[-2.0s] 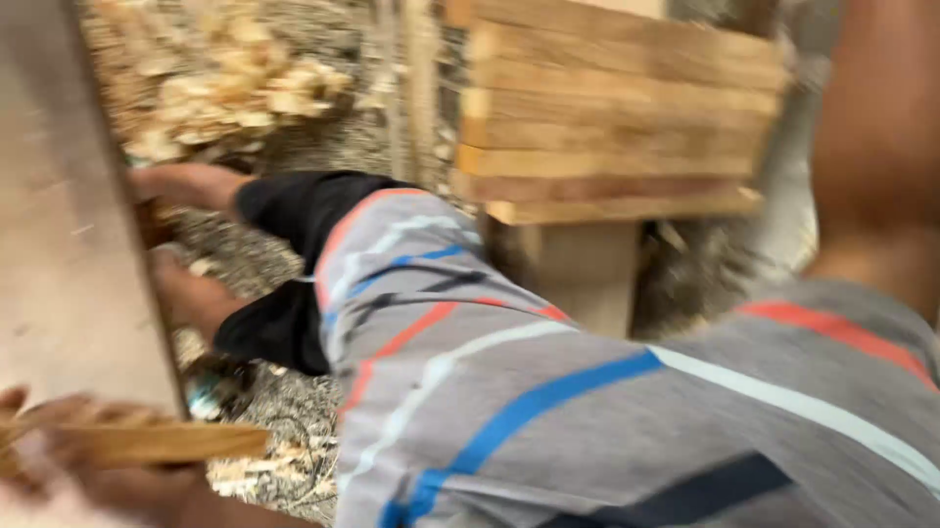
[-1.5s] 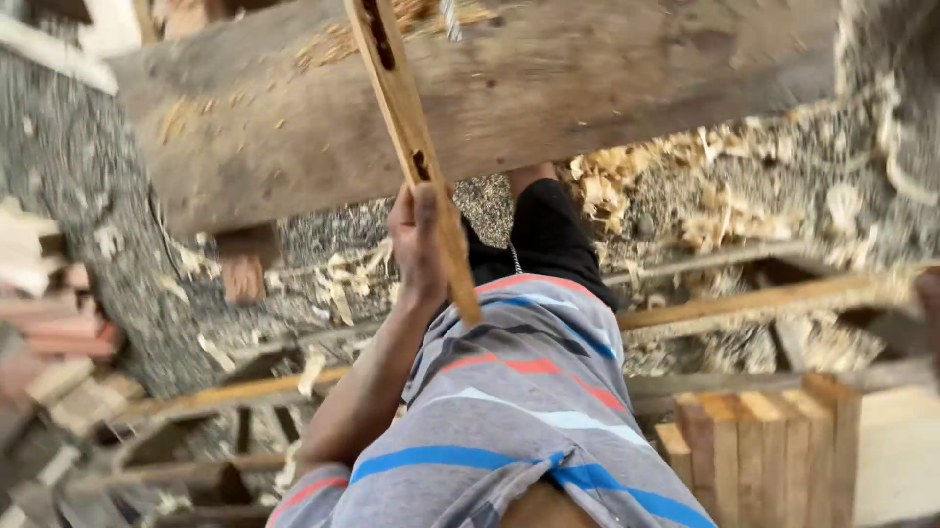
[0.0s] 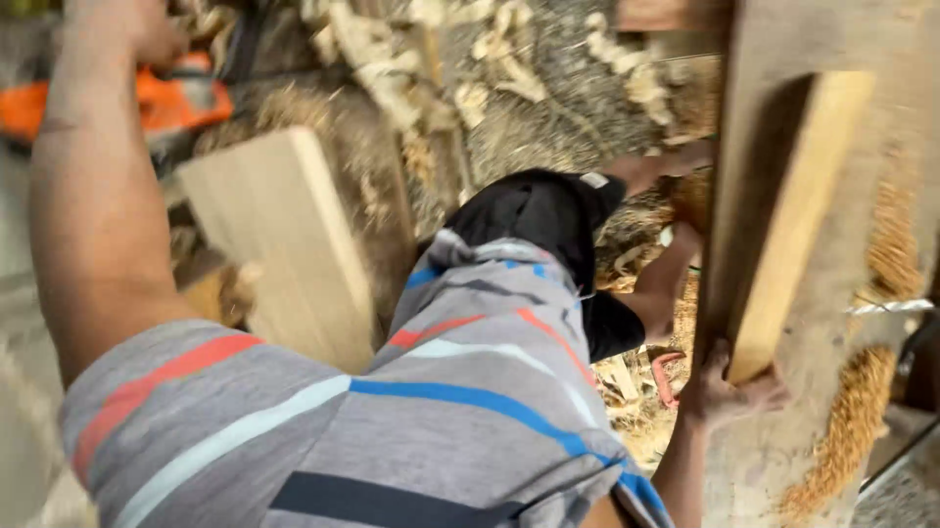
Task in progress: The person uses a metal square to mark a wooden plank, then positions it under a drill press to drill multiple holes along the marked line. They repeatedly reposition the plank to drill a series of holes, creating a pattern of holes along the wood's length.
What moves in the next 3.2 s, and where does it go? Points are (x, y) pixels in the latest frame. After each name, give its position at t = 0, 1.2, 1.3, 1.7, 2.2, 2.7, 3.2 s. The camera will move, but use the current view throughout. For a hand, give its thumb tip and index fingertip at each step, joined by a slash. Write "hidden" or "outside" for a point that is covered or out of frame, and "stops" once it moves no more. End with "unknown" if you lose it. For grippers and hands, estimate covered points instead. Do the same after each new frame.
wooden plank with mortise slots: (793, 227) (790, 282) (790, 282) (790, 282) (729, 217) (807, 251) (805, 263)
metal try square with dark handle: hidden outside outside (768, 365) (722, 389) (732, 400) (742, 396)
left hand: (175, 40)/(158, 28) (740, 124)/(714, 121) (779, 237)/(731, 246) (793, 323)/(739, 354) (739, 219)/(727, 252) (783, 265)/(763, 288) (777, 292)/(756, 287)
right hand: (729, 336)/(764, 357) outside outside (732, 380)/(807, 406) (705, 420)/(682, 413) (750, 429)/(760, 466) (760, 414)/(763, 443)

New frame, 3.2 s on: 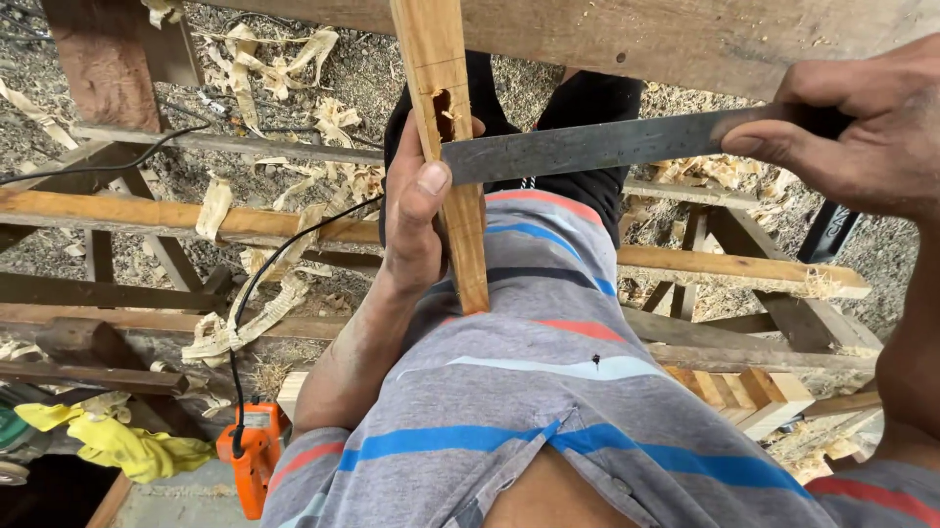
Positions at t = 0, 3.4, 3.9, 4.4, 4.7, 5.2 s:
wooden plank with mortise slots: (432, 59) outside stops
left hand: (440, 173)/(469, 122) (433, 76)/(416, 39) (505, 84)/(502, 11) outside outside outside

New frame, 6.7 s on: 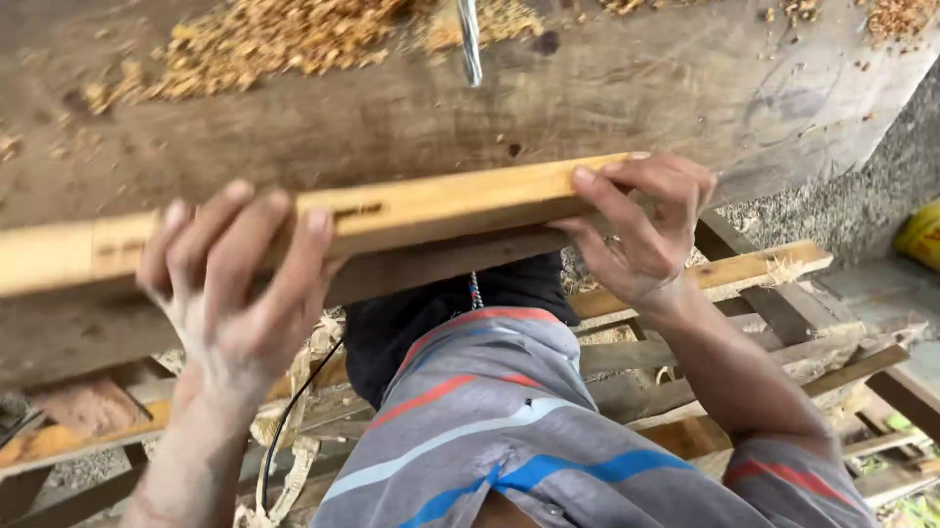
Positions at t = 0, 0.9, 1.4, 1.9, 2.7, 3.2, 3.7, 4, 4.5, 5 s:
wooden plank with mortise slots: (301, 227) (293, 50) (293, 38) (278, 45) (297, 195) (296, 180) (300, 125) (285, 86) (291, 61) (284, 54)
left hand: (341, 246)/(321, 212) (315, 144)/(314, 100) (312, 126)/(315, 90) (301, 128)/(312, 89) (315, 195)/(303, 160) (378, 204)/(308, 146) (367, 127)/(361, 117) (370, 102)/(367, 85) (373, 91)/(374, 71) (369, 83)/(370, 65)
right hand: (549, 214)/(577, 176) (583, 105)/(596, 51) (588, 88)/(597, 43) (569, 99)/(587, 38) (555, 187)/(582, 134) (549, 210)/(586, 131) (523, 181)/(548, 96) (529, 155)/(555, 68) (536, 137)/(564, 46) (533, 133)/(564, 39)

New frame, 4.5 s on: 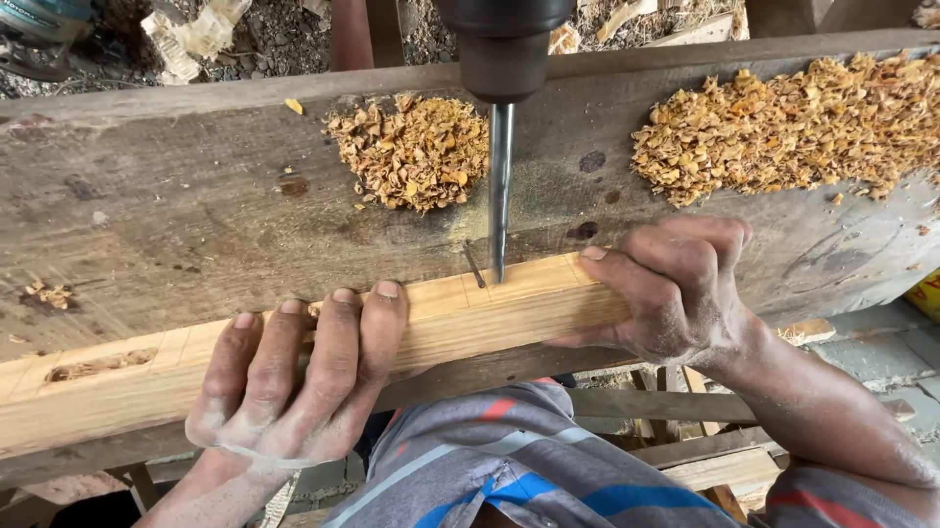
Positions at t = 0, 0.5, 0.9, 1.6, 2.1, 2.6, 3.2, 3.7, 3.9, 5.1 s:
wooden plank with mortise slots: (279, 352) (273, 349) (277, 349) (268, 349) (267, 338) (274, 353) (264, 375) (256, 367) (255, 370) (229, 360)
left hand: (377, 297)/(380, 283) (373, 289)/(375, 279) (380, 286)/(376, 280) (381, 280)/(371, 277) (365, 270)/(364, 268) (381, 291)/(381, 280) (330, 317)/(330, 318) (317, 295)/(317, 305) (311, 292)/(320, 299) (300, 271)/(312, 285)
right hand: (554, 343)/(598, 257) (552, 343)/(599, 254) (554, 343)/(601, 253) (552, 334)/(604, 243) (558, 326)/(612, 229) (556, 348)/(606, 253) (588, 336)/(603, 282) (603, 322)/(610, 265) (607, 324)/(610, 266) (605, 314)/(611, 251)

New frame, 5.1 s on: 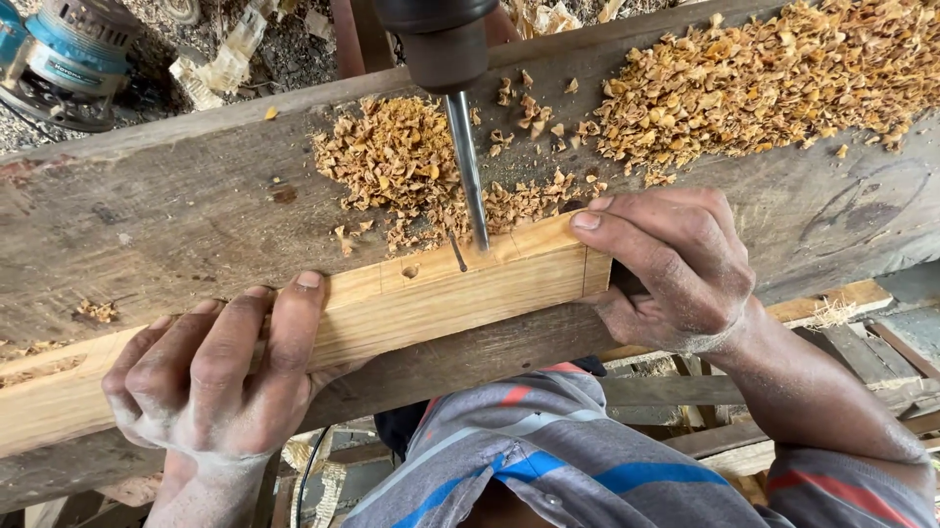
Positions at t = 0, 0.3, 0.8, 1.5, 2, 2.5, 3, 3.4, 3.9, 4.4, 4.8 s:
wooden plank with mortise slots: (232, 349) (226, 347) (260, 362) (266, 346) (264, 343) (258, 334) (262, 347) (250, 344) (255, 339) (249, 345) (247, 332)
left hand: (296, 270)/(308, 281) (286, 272)/(303, 273) (328, 302)/(331, 306) (337, 288)/(328, 297) (330, 275)/(331, 284) (328, 265)/(326, 274) (332, 292)/(338, 294) (314, 274)/(319, 284) (324, 270)/(326, 280) (324, 272)/(321, 285) (326, 268)/(318, 276)
right hand: (583, 286)/(584, 224) (598, 269)/(588, 216) (578, 306)/(581, 251) (594, 286)/(593, 238) (595, 285)/(599, 229) (609, 263)/(607, 216) (581, 311)/(589, 249) (579, 286)/(589, 221) (583, 288)/(595, 223) (584, 289)/(593, 230) (591, 280)/(598, 217)

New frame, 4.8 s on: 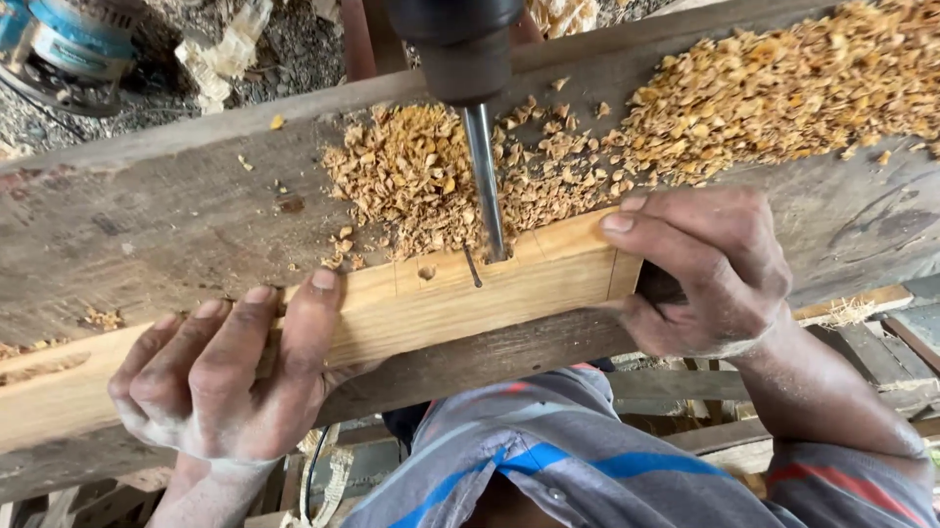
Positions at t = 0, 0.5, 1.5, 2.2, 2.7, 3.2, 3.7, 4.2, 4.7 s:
wooden plank with mortise slots: (250, 343) (257, 346) (299, 356) (285, 344) (271, 341) (303, 356) (302, 348) (286, 339) (310, 339)
left hand: (331, 272)/(323, 282) (332, 273)/(327, 293) (388, 295)/(380, 288) (381, 275)/(375, 273) (351, 271)/(365, 261) (392, 287)/(384, 293) (395, 288)/(384, 285) (374, 268)/(375, 268) (400, 281)/(390, 281)
right hand: (607, 292)/(616, 226) (611, 295)/(619, 228) (591, 314)/(607, 245) (594, 313)/(606, 239) (619, 277)/(608, 225) (593, 320)/(608, 248) (607, 307)/(613, 241) (607, 298)/(616, 222) (620, 289)/(618, 231)

